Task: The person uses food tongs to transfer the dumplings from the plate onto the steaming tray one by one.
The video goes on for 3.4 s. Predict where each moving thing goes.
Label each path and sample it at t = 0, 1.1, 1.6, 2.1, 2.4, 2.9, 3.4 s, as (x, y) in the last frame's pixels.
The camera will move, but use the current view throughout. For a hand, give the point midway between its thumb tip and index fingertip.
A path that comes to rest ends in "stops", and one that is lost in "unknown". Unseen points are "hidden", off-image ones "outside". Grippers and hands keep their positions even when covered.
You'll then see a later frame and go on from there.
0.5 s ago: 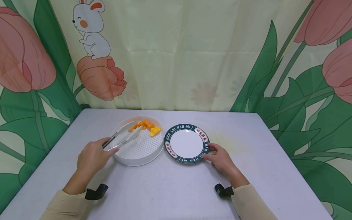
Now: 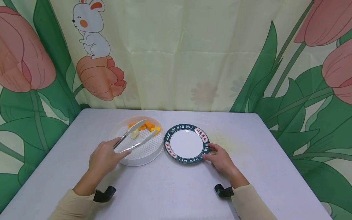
metal food tongs: (133, 138) (158, 146) (164, 151) (168, 156) stops
left hand: (125, 147) (150, 153) (157, 159) (161, 164) (161, 165) (162, 168) (162, 168)

